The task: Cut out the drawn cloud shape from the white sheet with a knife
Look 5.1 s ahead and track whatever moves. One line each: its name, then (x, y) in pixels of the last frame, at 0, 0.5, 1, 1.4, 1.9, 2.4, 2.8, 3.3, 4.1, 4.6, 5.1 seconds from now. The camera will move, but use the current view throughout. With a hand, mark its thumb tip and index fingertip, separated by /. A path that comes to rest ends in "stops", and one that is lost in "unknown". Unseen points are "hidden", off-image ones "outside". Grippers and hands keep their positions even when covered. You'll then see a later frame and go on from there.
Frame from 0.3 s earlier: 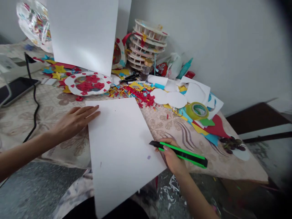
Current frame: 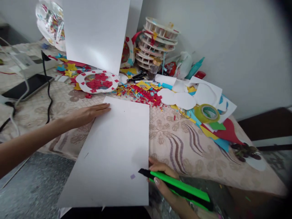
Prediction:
green and black utility knife: (176, 187) (154, 124) (145, 121) (145, 122) (147, 121) (146, 118) (149, 120) (153, 125) (156, 135) (158, 138) (160, 144)
left hand: (98, 112)/(110, 110) (116, 135)/(118, 119) stops
right hand: (156, 177)/(153, 170) (138, 126)/(135, 123) (131, 126)/(127, 123) (131, 127)/(126, 124) (133, 126)/(127, 125) (133, 126)/(127, 125) (136, 126)/(130, 125) (139, 128)/(134, 126) (142, 133)/(136, 130) (144, 135)/(139, 132) (147, 140)/(141, 134)

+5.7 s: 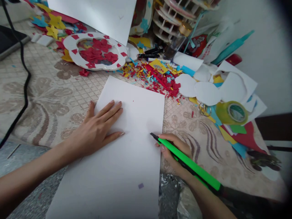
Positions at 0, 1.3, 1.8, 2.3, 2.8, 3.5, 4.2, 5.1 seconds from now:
green and black utility knife: (185, 162) (191, 161) (191, 173) (191, 182) (193, 191) (194, 196) (200, 194) (207, 216)
right hand: (163, 148)/(159, 139) (165, 144)/(163, 136) (166, 152)/(165, 143) (168, 158)/(166, 148) (168, 164)/(167, 154) (169, 167)/(168, 157) (171, 168)/(169, 158) (176, 179)/(174, 169)

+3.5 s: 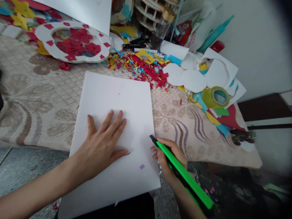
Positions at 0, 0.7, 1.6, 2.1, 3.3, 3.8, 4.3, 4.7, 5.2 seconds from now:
white foam sheet with cloud outline: (114, 136) (114, 135) (114, 135) (114, 135) (125, 124) (123, 124) (120, 124) stops
green and black utility knife: (180, 170) (185, 168) (191, 184) (192, 191) (201, 125) (198, 124) (189, 120) (189, 119) (194, 123)
left hand: (127, 145)/(126, 123) (129, 147)/(125, 123) (129, 148)/(125, 122) (130, 147)/(124, 121) (133, 173)/(136, 148) (153, 158)/(153, 135) stops
right hand: (159, 151)/(158, 141) (161, 151)/(159, 142) (166, 159)/(164, 151) (172, 173)/(167, 165) (184, 122)/(181, 117) (179, 114)/(177, 111) (169, 108)/(168, 104) (169, 109)/(167, 104) (172, 114)/(169, 108)

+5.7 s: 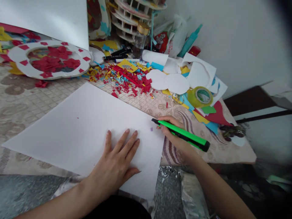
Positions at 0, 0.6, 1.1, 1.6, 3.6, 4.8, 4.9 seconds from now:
white foam sheet with cloud outline: (102, 135) (102, 136) (102, 135) (101, 135) (95, 143) (125, 114) (132, 130)
green and black utility knife: (181, 134) (183, 142) (185, 149) (187, 156) (233, 180) (236, 157) (229, 139)
left hand: (142, 167)/(140, 142) (142, 167)/(140, 143) (142, 166)/(140, 142) (143, 167)/(140, 142) (83, 181)/(124, 161) (81, 68)/(89, 72) (96, 99)/(101, 100)
right hand: (162, 126)/(159, 120) (164, 130)/(161, 124) (165, 137)/(163, 129) (166, 142)/(165, 134) (216, 159)/(217, 151) (211, 138)/(211, 130) (202, 130)/(200, 121)

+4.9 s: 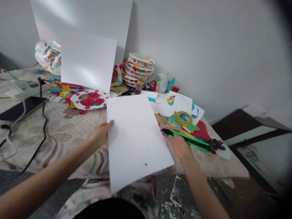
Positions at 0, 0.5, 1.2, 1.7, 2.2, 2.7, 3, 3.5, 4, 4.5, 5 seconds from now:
white foam sheet with cloud outline: (135, 137) (156, 182) (153, 181) (150, 166) (147, 159) stops
green and black utility knife: (187, 138) (176, 139) (163, 135) (151, 124) (144, 125) (144, 124) (142, 122) (142, 122) (141, 121) (143, 123) (144, 123)
left hand: (115, 119)/(117, 120) (133, 197)/(129, 209) (136, 176)/(145, 159) (141, 162)/(141, 144) stops
right hand: (173, 135)/(173, 130) (166, 138)/(164, 135) (153, 135)/(151, 133) (141, 124)/(140, 121) (135, 130)/(131, 129) (135, 131)/(131, 129) (134, 130)/(130, 129) (135, 129)/(130, 128) (133, 129)/(129, 130) (133, 130)/(130, 130) (135, 130)/(132, 129)

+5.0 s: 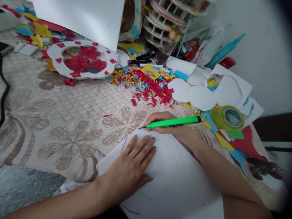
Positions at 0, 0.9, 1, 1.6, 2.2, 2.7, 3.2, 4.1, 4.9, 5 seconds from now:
green and black utility knife: (172, 123) (180, 132) (178, 134) (183, 134) (185, 132) (184, 126) (185, 125) (180, 132) (180, 134) (180, 135)
right hand: (152, 132)/(146, 128) (158, 133)/(153, 129) (158, 133)/(153, 130) (162, 132)/(158, 128) (164, 134)/(159, 129) (164, 132)/(158, 128) (164, 131)/(158, 127) (158, 132)/(153, 128) (157, 135)/(154, 131) (158, 135)/(154, 131)

